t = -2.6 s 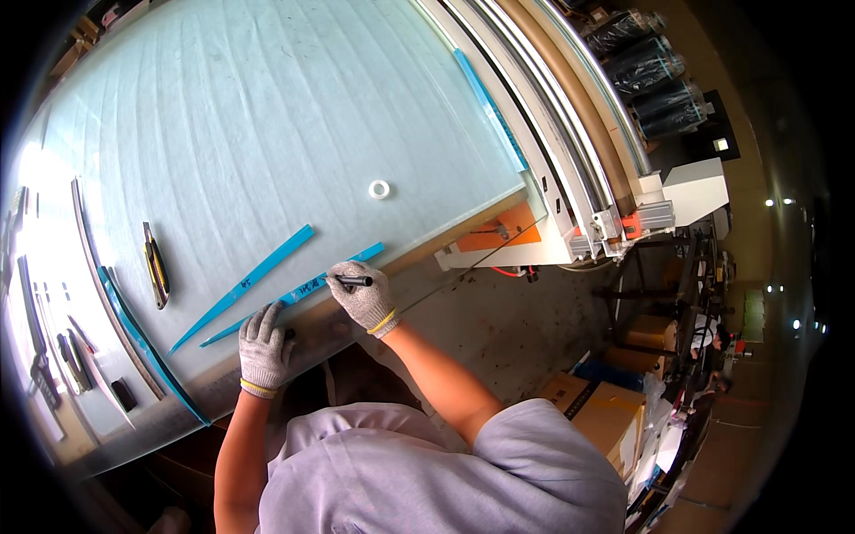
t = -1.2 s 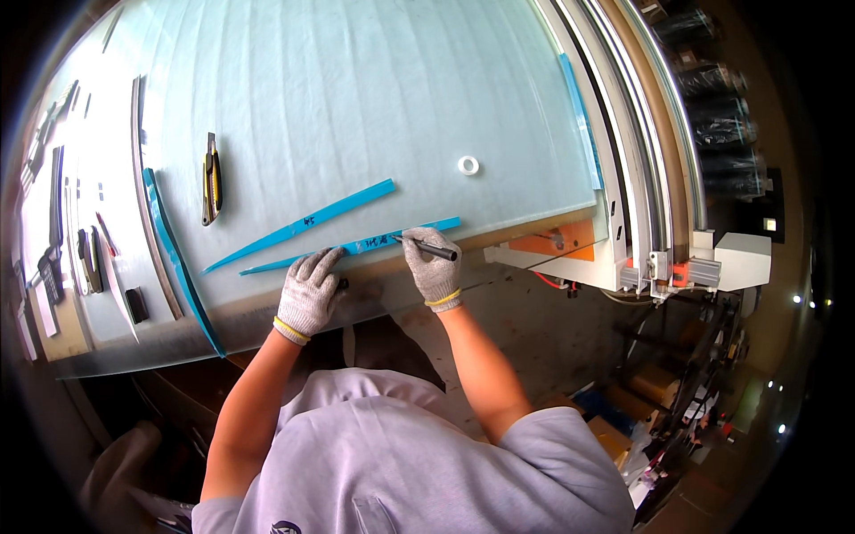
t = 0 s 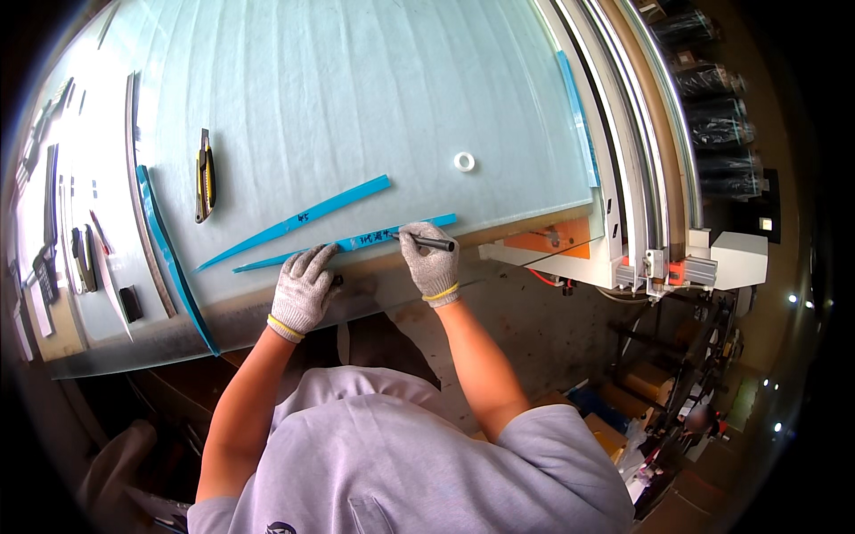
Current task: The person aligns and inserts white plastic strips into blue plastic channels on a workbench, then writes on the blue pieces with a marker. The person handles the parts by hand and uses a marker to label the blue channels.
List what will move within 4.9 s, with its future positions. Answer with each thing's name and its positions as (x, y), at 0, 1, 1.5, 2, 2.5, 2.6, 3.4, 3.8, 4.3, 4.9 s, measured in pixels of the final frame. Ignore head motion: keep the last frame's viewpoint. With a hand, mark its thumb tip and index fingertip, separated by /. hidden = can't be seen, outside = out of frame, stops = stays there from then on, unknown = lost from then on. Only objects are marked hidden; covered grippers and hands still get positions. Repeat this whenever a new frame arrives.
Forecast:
black marker pen: (425, 240) (432, 238) (432, 238) (441, 237) (445, 234) (440, 235) (446, 233) (451, 231) (368, 235) (344, 157)
tapered blue strip with long label: (346, 244) (346, 244) (346, 244) (346, 244) (346, 244) (346, 244) (346, 244) (346, 244) (347, 247) (330, 153)
black marker cap: (337, 280) (336, 280) (336, 280) (336, 280) (335, 279) (336, 279) (335, 280) (336, 279) (244, 292) (188, 288)
left hand: (336, 291)/(330, 277) (335, 292)/(330, 278) (334, 292)/(330, 277) (333, 291)/(329, 276) (333, 291)/(329, 276) (333, 291)/(329, 276) (333, 291)/(329, 275) (333, 292)/(328, 276) (249, 299)/(242, 291) (193, 294)/(189, 280)
right hand: (399, 235)/(403, 231) (409, 230)/(413, 226) (410, 230)/(414, 228) (414, 230)/(419, 227) (418, 228)/(422, 225) (417, 228)/(421, 225) (422, 226)/(425, 225) (425, 226)/(429, 213) (379, 243)/(358, 232) (349, 167)/(341, 139)

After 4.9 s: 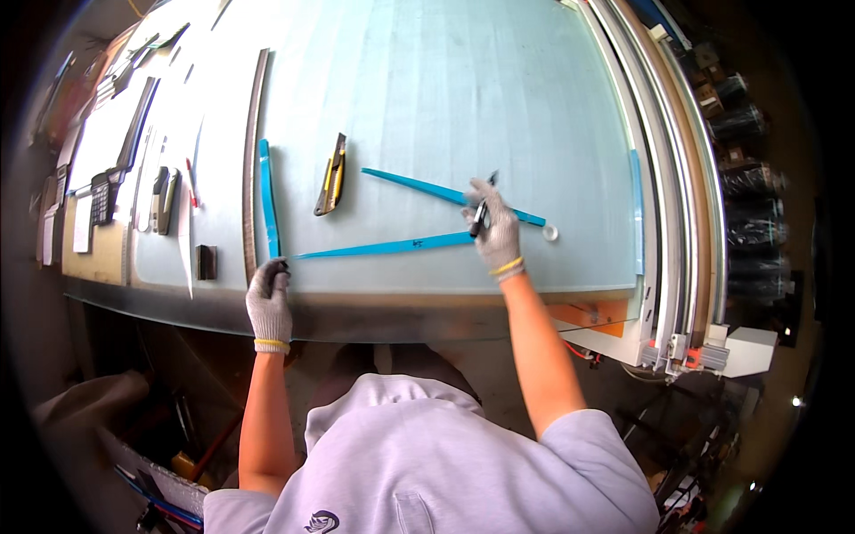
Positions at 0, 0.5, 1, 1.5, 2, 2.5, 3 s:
black marker pen: (484, 206) (446, 302) (391, 315) (297, 356) (147, 233) (138, 252) (138, 252)
tapered blue strip with short label: (391, 247) (391, 247) (391, 247) (391, 247) (391, 247) (402, 249) (398, 275)
black marker cap: (281, 268) (377, 303) (354, 318) hidden hidden hidden hidden
left hand: (285, 276)/(284, 261) (382, 307)/(388, 297) (349, 326)/(355, 320) (308, 355)/(318, 360) (154, 243)/(148, 244) (341, 263)/(339, 247) (350, 277)/(348, 261)
right hand: (469, 213)/(472, 189) (435, 299)/(432, 291) (370, 322)/(364, 311) (312, 330)/(313, 339) (419, 276)/(422, 267) (446, 250)/(445, 238) (449, 277)/(446, 273)

